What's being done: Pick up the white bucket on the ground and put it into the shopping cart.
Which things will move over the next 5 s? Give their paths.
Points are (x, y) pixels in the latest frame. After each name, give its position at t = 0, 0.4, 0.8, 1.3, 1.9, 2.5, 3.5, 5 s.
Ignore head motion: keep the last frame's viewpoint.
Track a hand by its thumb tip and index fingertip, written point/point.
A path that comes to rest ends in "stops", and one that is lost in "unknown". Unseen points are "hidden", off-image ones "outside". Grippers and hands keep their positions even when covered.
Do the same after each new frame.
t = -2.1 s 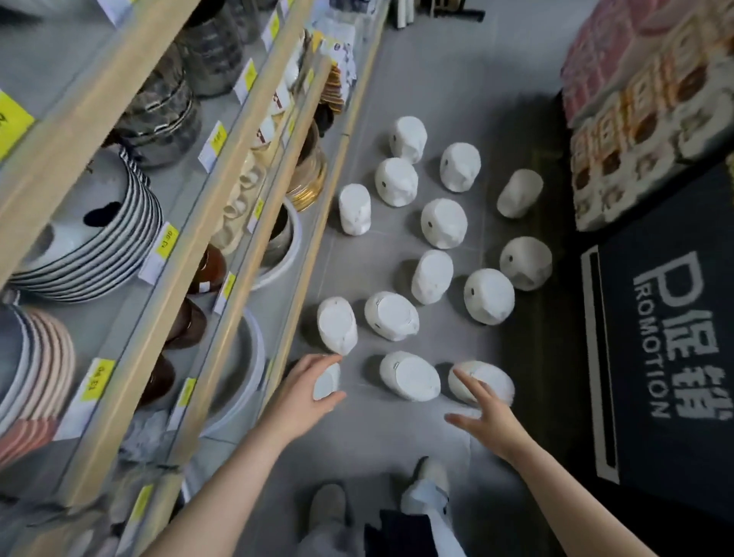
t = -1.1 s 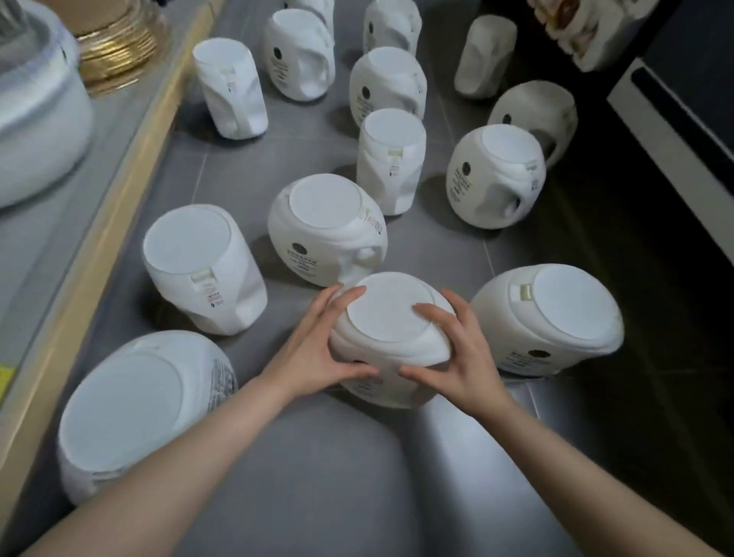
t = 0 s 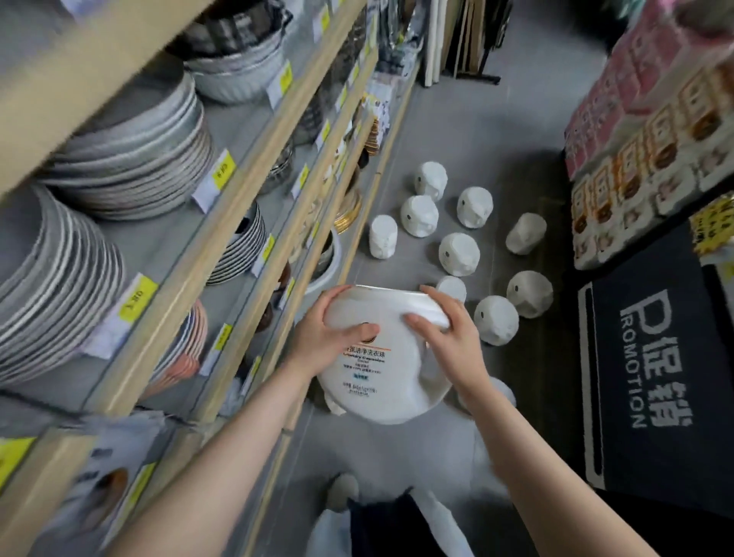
white plastic detergent bucket: (384, 354) (339, 343) outside hidden hidden hidden hidden hidden
left hand: (378, 329)/(357, 289) (323, 319)/(274, 306) outside unknown
right hand: (406, 317)/(416, 289) (333, 291)/(323, 263) (208, 530)/(180, 494) unknown

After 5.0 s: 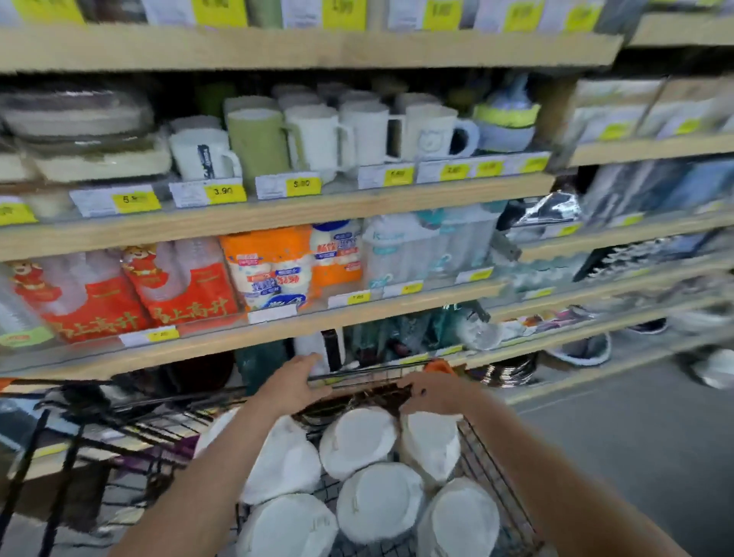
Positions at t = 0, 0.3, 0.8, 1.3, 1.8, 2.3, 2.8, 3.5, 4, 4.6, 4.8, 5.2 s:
left hand: (334, 386)/(325, 356) (537, 375)/(528, 352) outside outside outside outside outside outside outside outside outside outside
right hand: (398, 405)/(395, 378) (606, 411)/(594, 399) outside outside outside outside outside outside outside outside outside outside

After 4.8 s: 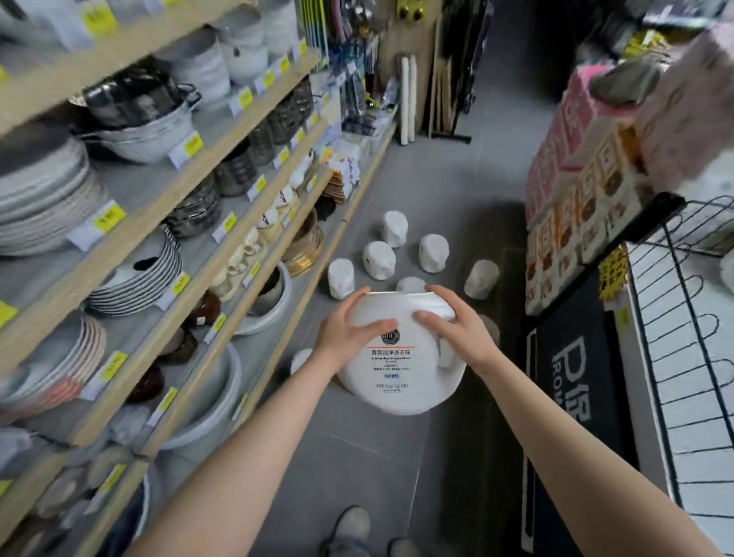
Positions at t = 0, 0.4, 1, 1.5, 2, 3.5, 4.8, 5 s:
white plastic detergent bucket: (399, 351) (301, 438) hidden hidden hidden hidden hidden hidden
left hand: (397, 322)/(376, 286) (267, 420)/(233, 390) unknown
right hand: (413, 311)/(420, 287) (285, 389)/(285, 347) unknown

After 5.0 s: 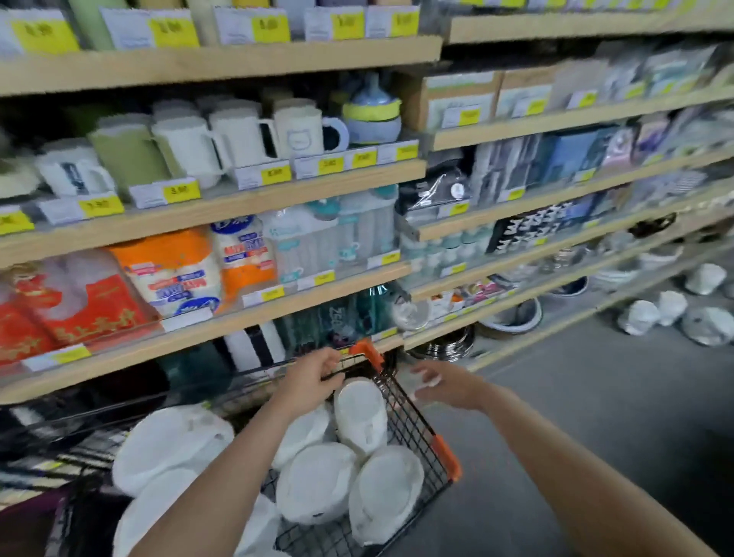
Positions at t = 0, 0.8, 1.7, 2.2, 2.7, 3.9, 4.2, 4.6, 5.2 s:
white plastic detergent bucket: (638, 317) (638, 317) (638, 317) (638, 317) (638, 317) (638, 316) (631, 318) (664, 284) outside
left hand: (343, 375)/(343, 362) (641, 283)/(638, 276) outside outside outside (652, 322)/(646, 300) (652, 317)/(635, 302) (686, 273)/(664, 263) outside
right hand: (413, 392)/(409, 370) (709, 309)/(702, 302) outside outside outside (663, 313)/(647, 297) (654, 315)/(638, 298) (688, 274)/(669, 263) outside

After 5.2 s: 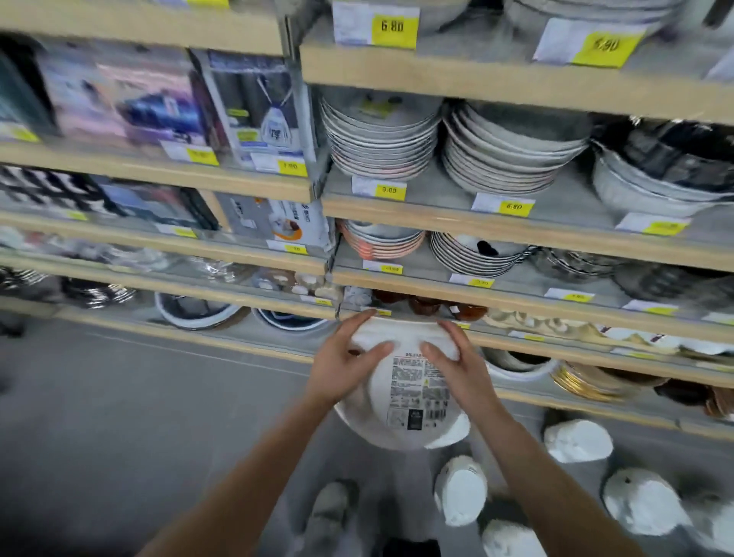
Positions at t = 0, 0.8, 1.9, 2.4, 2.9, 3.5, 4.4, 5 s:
white plastic detergent bucket: (399, 382) (168, 406) outside outside outside outside outside outside
left hand: (392, 345)/(378, 309) (37, 418)/(28, 376) outside outside outside outside outside outside
right hand: (419, 341)/(430, 316) (92, 386)/(113, 336) outside outside outside outside outside outside

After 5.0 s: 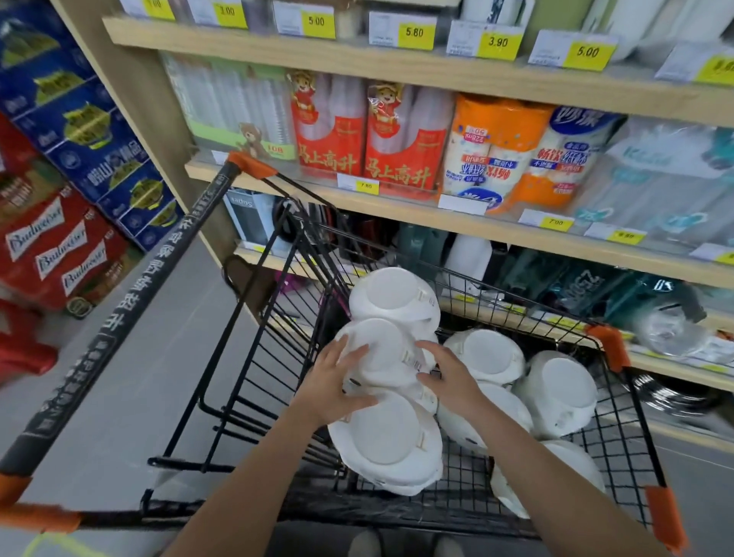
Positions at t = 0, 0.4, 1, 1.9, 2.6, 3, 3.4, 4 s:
white plastic detergent bucket: (381, 353) (383, 355) (398, 375) hidden hidden hidden hidden hidden
left hand: (376, 397)/(366, 341) (364, 394)/(366, 345) (489, 367)/(489, 333) outside outside outside outside outside
right hand: (417, 374)/(411, 344) (450, 366)/(415, 337) (579, 414)/(557, 395) outside outside outside outside outside

